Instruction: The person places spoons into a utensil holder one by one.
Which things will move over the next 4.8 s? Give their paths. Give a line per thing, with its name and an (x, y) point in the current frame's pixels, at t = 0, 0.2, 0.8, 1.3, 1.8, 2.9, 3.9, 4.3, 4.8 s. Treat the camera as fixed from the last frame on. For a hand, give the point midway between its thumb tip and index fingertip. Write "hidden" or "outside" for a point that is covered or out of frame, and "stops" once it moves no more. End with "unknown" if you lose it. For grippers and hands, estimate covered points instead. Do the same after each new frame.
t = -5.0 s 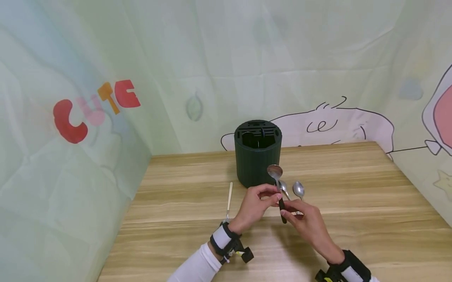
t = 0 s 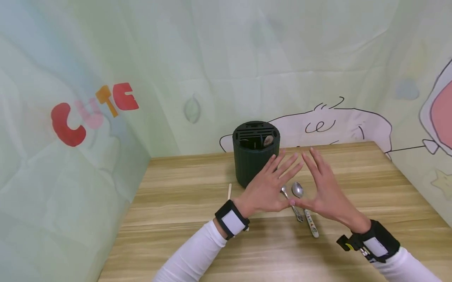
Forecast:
silver spoon with ornate handle: (291, 202) (291, 202) (291, 202) (291, 202) (292, 200) (288, 206) (277, 181) (273, 182) (269, 182)
left hand: (289, 182) (290, 191) (289, 201) (285, 198) (281, 205) (280, 206) (266, 180) (266, 184) (263, 184)
right hand: (287, 178) (288, 186) (285, 197) (283, 200) (283, 203) (283, 211) (269, 195) (265, 196) (261, 196)

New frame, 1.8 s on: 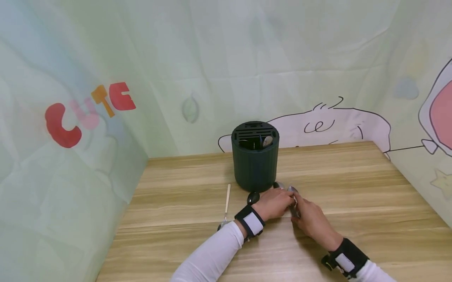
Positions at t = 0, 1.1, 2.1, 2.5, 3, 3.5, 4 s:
silver spoon with ornate handle: (292, 201) (288, 207) (277, 182) (273, 184) (269, 183) (263, 182) hidden
left hand: (281, 206) (280, 207) (266, 181) (266, 185) (263, 185) (256, 180) unknown
right hand: (283, 204) (282, 212) (268, 196) (264, 197) (260, 197) (263, 180) unknown

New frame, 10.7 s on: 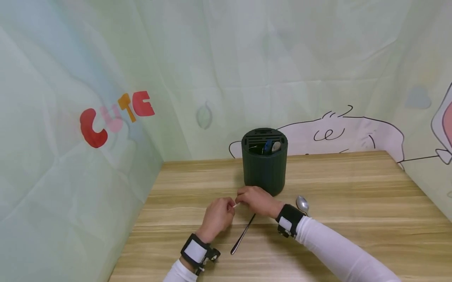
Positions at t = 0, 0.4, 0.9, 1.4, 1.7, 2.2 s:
steel spoon with cream handle: (234, 206) (236, 195) (249, 180) (254, 180) (255, 181) hidden
left hand: (225, 206) (222, 183) (229, 173) (245, 176) (247, 176) unknown
right hand: (230, 202) (236, 194) (242, 185) (246, 185) (248, 185) unknown

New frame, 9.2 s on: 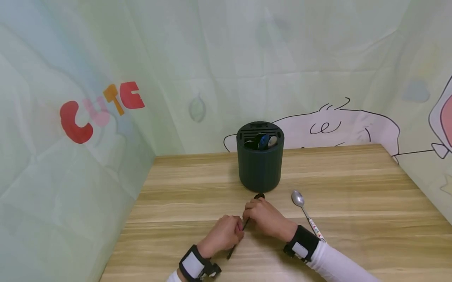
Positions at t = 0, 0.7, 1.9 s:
long black spoon: (244, 226) (246, 212) hidden
left hand: (233, 230) (238, 216) unknown
right hand: (240, 216) (253, 186) unknown

